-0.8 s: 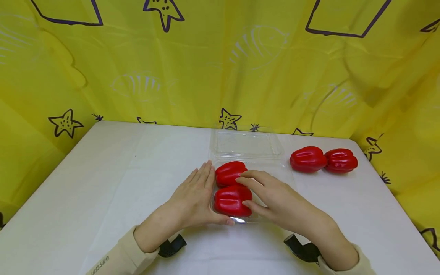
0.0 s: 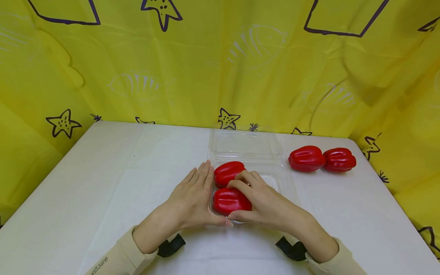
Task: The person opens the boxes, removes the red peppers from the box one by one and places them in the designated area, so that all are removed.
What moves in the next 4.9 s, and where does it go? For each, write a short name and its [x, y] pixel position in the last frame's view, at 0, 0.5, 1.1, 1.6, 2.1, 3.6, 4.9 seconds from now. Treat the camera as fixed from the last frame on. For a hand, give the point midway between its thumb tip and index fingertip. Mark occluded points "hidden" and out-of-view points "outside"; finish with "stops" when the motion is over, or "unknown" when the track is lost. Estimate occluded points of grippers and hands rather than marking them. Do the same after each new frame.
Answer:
red bell pepper: [232, 201] [237, 201] [246, 200] [257, 193] [268, 186] [312, 170] [314, 183]
right hand: [231, 203] [235, 201] [241, 202] [253, 195] [266, 186] [312, 170] [309, 186]

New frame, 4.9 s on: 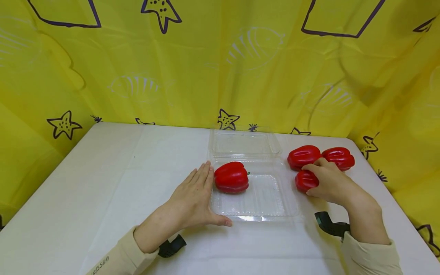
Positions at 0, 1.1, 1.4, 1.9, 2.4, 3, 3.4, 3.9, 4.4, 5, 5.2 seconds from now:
red bell pepper: [231, 178] [231, 178] [231, 178] [231, 178] [231, 178] [231, 178] [231, 178] [231, 178] [234, 178] [241, 180] [245, 178]
right hand: [308, 185] [307, 182] [302, 174] [273, 170] [254, 175] [240, 181] [234, 183] [229, 183] [232, 181] [238, 181] [243, 179]

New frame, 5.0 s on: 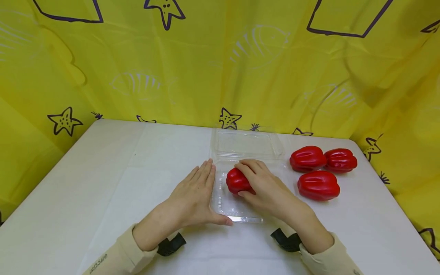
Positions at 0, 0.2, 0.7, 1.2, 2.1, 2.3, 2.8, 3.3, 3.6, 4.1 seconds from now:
red bell pepper: [243, 180] [247, 178] [261, 172] [269, 170] [299, 165] [305, 165] [323, 165] [337, 165] [348, 165] [356, 171]
right hand: [240, 181] [245, 179] [261, 172] [270, 170] [299, 166] [305, 165] [323, 164] [338, 165] [349, 166] [357, 173]

